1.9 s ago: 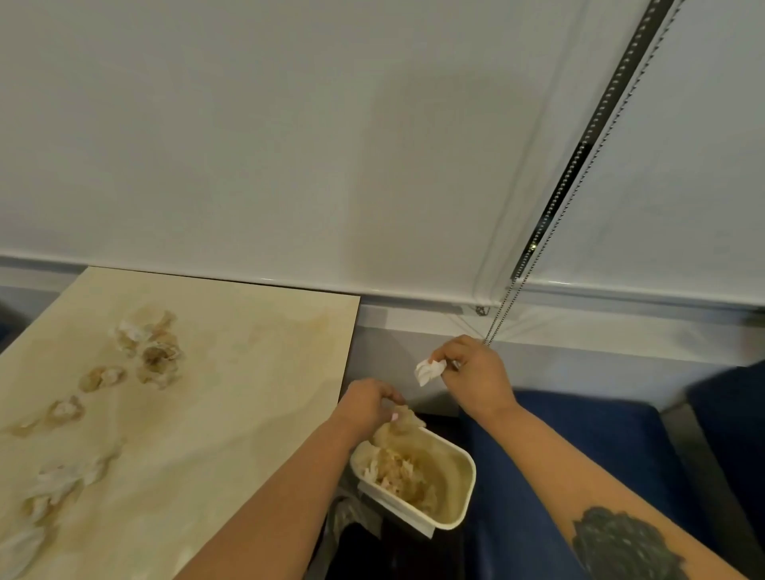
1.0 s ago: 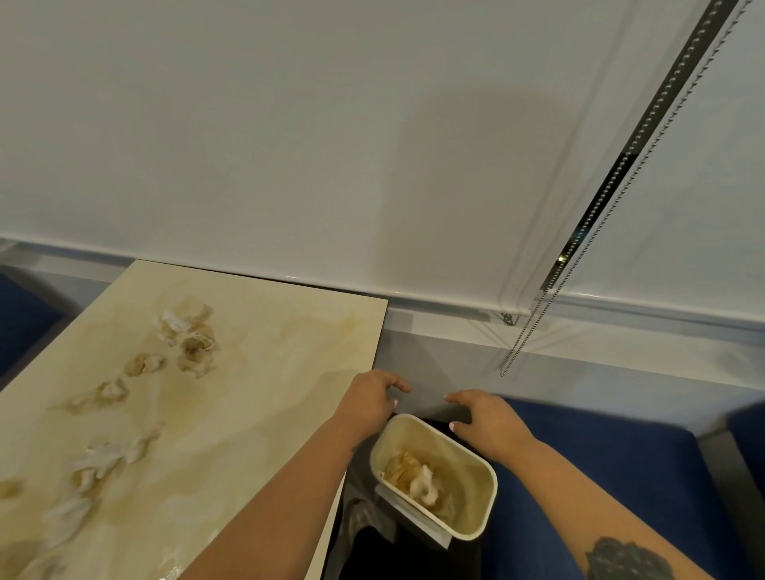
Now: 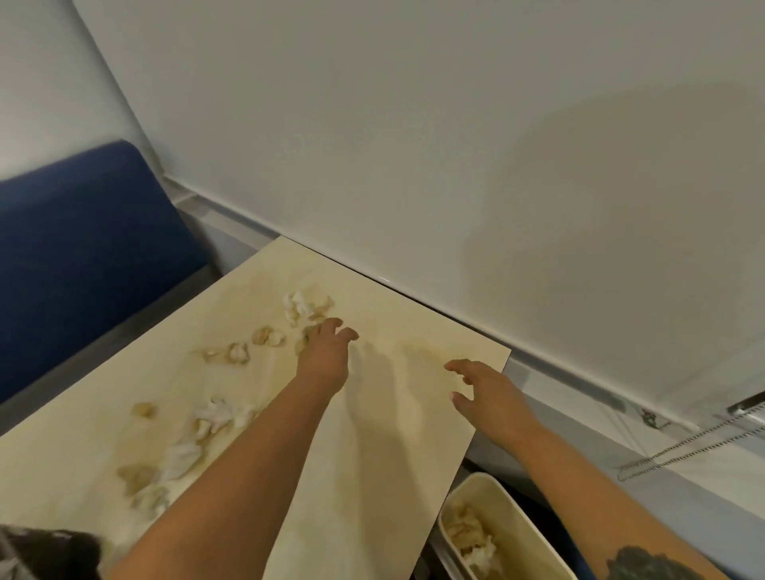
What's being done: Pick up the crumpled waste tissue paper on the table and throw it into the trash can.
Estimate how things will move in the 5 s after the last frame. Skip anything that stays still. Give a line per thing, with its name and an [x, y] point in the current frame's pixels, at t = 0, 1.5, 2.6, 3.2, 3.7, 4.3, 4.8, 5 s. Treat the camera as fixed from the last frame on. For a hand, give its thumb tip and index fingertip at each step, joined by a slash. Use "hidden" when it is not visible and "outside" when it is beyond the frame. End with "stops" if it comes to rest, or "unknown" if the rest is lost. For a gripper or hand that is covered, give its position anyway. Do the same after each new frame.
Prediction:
dark-stained crumpled tissue: [307, 338] [291, 325] [252, 308] [348, 296] [475, 357] [540, 465] [527, 552] outside
crumpled white stained tissue: [305, 306] [305, 306] [306, 311] [390, 308] [530, 374] [651, 487] [717, 565] outside
left hand: [331, 358]/[355, 331] [288, 330]/[300, 322] [250, 314]/[262, 302] [341, 310]/[359, 299] [456, 363]/[479, 362] [520, 466]/[541, 471] [528, 516]/[548, 521] [532, 502]/[553, 507]
right hand: [447, 390]/[440, 363] [353, 341]/[343, 322] [316, 311]/[302, 312] [394, 314]/[377, 304] [519, 370]/[503, 351] [595, 456]/[584, 429] [626, 507]/[611, 474] [624, 518]/[609, 490]

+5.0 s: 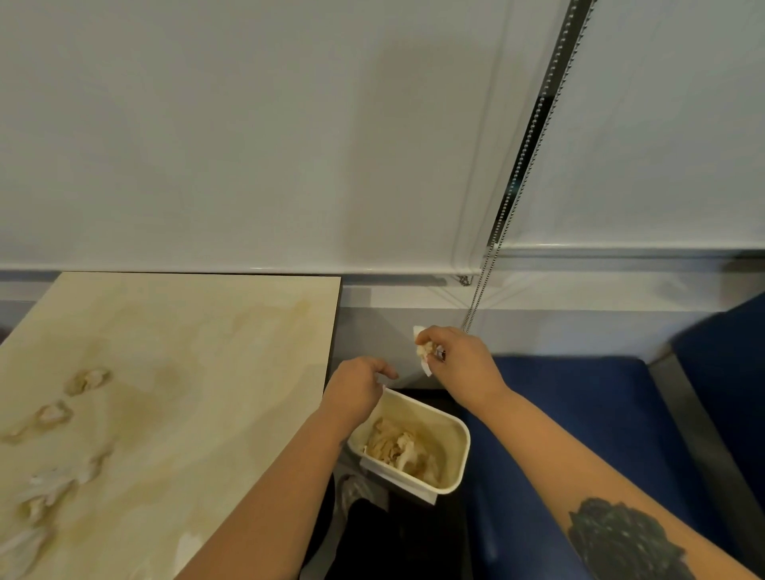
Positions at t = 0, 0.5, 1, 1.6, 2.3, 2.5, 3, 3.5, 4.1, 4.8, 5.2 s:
crumpled white stained tissue: [424, 350] [404, 442] [404, 442] hidden hidden hidden hidden hidden hidden hidden hidden
twisted stained tissue: [51, 415] [51, 415] [51, 415] [51, 415] [61, 414] [64, 414] [67, 417] [45, 404] [39, 398] [178, 322] [298, 319]
brown and white tissue ball: [88, 381] [88, 381] [88, 381] [88, 381] [88, 381] [88, 381] [88, 381] [79, 389] [99, 367] [217, 303] [328, 298]
left hand: [381, 383]/[396, 377] [380, 370]/[392, 363] [356, 354]/[364, 344] [214, 348]/[219, 331] [74, 405]/[38, 394] [73, 412]/[29, 409] [57, 414]/[52, 407] [23, 408]/[28, 393] [19, 399]/[22, 386] [172, 322]/[174, 311] [300, 324]/[302, 314]
right hand: [430, 354]/[417, 341] [435, 384]/[413, 371] [400, 349]/[388, 323] [286, 323]/[268, 300] [187, 340]/[164, 324] [178, 347]/[154, 334] [152, 362]/[126, 352] [97, 371]/[57, 381] [102, 359]/[87, 368] [207, 311]/[198, 306] [319, 303]/[311, 299]

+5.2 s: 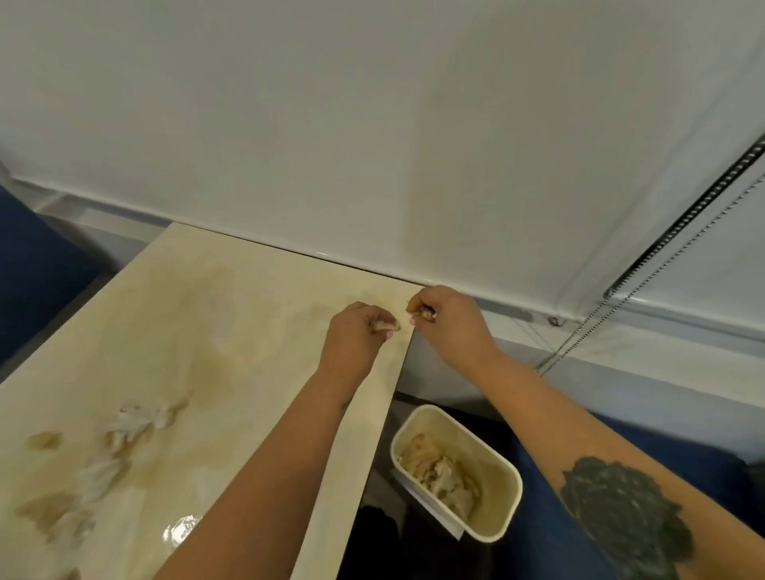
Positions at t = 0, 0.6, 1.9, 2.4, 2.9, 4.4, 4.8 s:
twisted stained tissue: [384, 325] [458, 417] hidden hidden hidden hidden hidden
brown and white tissue ball: [422, 313] [503, 382] hidden hidden hidden hidden hidden
damp white tissue: [100, 476] [100, 476] [100, 476] [100, 476] [79, 491] [63, 488] [84, 455]
crumpled white tissue: [132, 423] [132, 423] [132, 423] [132, 423] [132, 423] [139, 432] [153, 363]
left hand: [388, 334]/[392, 323] [459, 424]/[462, 405] [342, 381]/[353, 368] [184, 439]/[183, 407] [113, 475]/[107, 447] [61, 492]/[57, 478] [85, 460]/[83, 444]
right hand: [414, 318]/[407, 311] [493, 385]/[489, 376] [408, 391]/[399, 372] [297, 400]/[284, 386] [246, 401]/[229, 391] [123, 423]/[107, 434] [133, 372]/[106, 377]

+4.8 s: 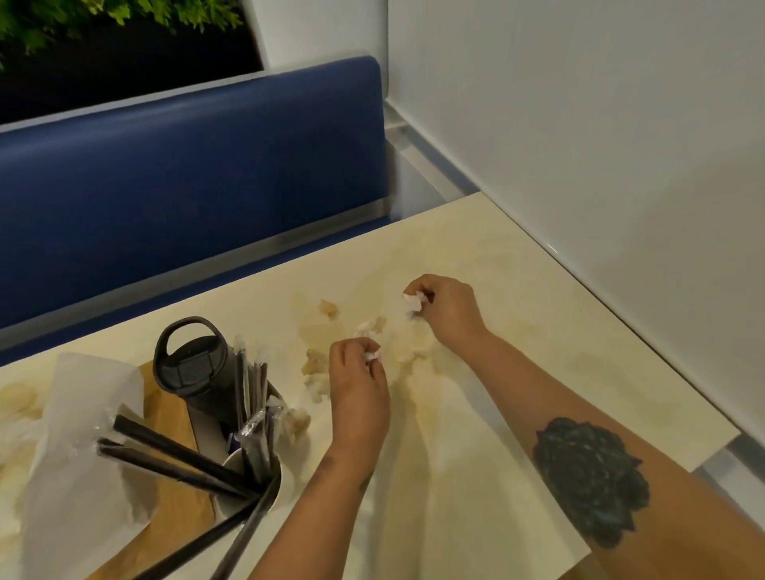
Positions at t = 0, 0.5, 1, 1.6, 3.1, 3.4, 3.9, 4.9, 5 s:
damp white tissue: [372, 354] [495, 377] [672, 522] outside hidden hidden hidden hidden hidden
crumpled white tissue: [414, 303] [518, 343] [682, 465] outside [562, 571] stops
wet brownish tissue clump: [316, 372] [316, 372] [316, 372] [316, 372] [316, 372] [316, 372] [316, 372] [328, 373] [336, 370]
left hand: [371, 358]/[377, 346] [489, 378]/[502, 373] [665, 520]/[679, 518] outside [618, 538]/[638, 521] [504, 486]/[524, 468] [393, 399]/[407, 370] [317, 386]/[328, 364] [322, 388]/[335, 364]
right hand: [420, 310]/[405, 301] [556, 359]/[535, 348] outside/[764, 497] outside outside/[680, 550] [553, 509]/[560, 476] [477, 399]/[473, 372] [422, 352]/[407, 340] [415, 351]/[397, 341]

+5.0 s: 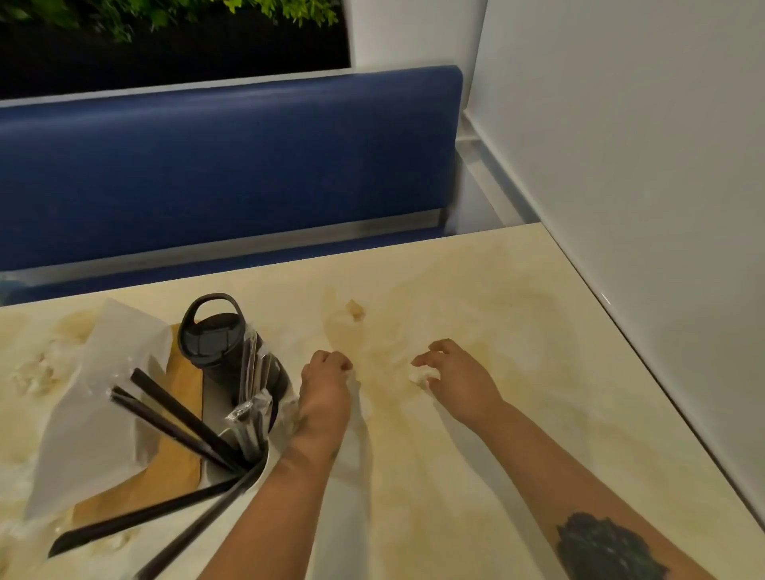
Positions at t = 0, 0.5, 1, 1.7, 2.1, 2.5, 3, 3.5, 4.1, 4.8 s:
wet brownish tissue clump: [345, 372] [370, 370] [419, 388] outside outside outside hidden hidden hidden hidden
thin tissue scrap: [422, 378] [423, 380] [472, 394] outside outside outside hidden hidden hidden hidden
left hand: [328, 387]/[347, 366] [352, 381]/[374, 363] [394, 391]/[423, 380] outside outside outside outside outside [506, 535]/[533, 514] [365, 405]/[372, 381]
right hand: [427, 374]/[411, 359] [435, 379]/[422, 375] [479, 402]/[462, 391] outside outside outside outside outside outside/[576, 546] [462, 402]/[452, 379]

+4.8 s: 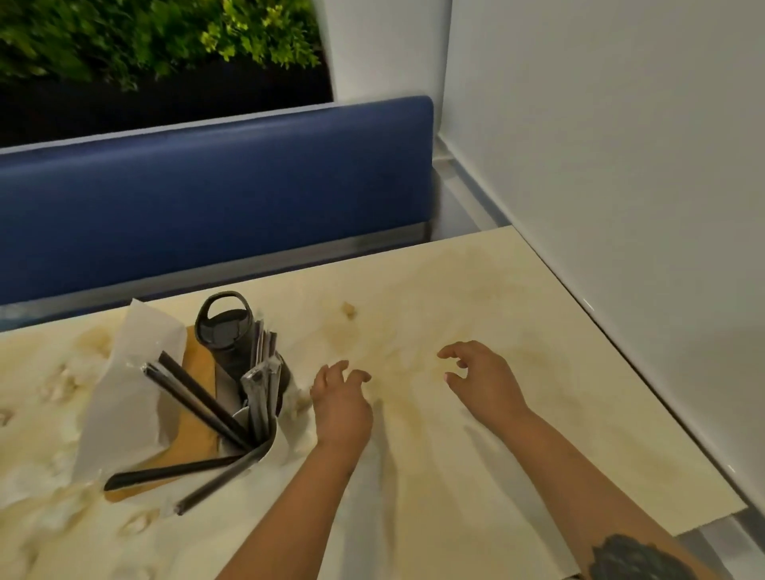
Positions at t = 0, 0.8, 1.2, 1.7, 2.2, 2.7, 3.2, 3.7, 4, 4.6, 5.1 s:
beige crumpled tissue: [299, 401] [293, 400] hidden hidden hidden hidden [515, 550] outside hidden hidden hidden
tiny brown tissue wad: [348, 310] [348, 310] [348, 310] [342, 315] [376, 318] [439, 370] [572, 557] outside outside hidden hidden
left hand: [362, 387]/[367, 367] [322, 396]/[324, 383] [333, 370]/[334, 350] [330, 375]/[337, 349] [346, 371]/[369, 344] [386, 397]/[419, 383] [500, 531]/[533, 542] outside outside outside outside
right hand: [447, 375]/[437, 356] [380, 339]/[369, 328] [350, 325]/[340, 309] [356, 317]/[349, 319] [386, 317]/[371, 317] [446, 373]/[431, 365] [580, 565]/[561, 536] outside outside outside outside

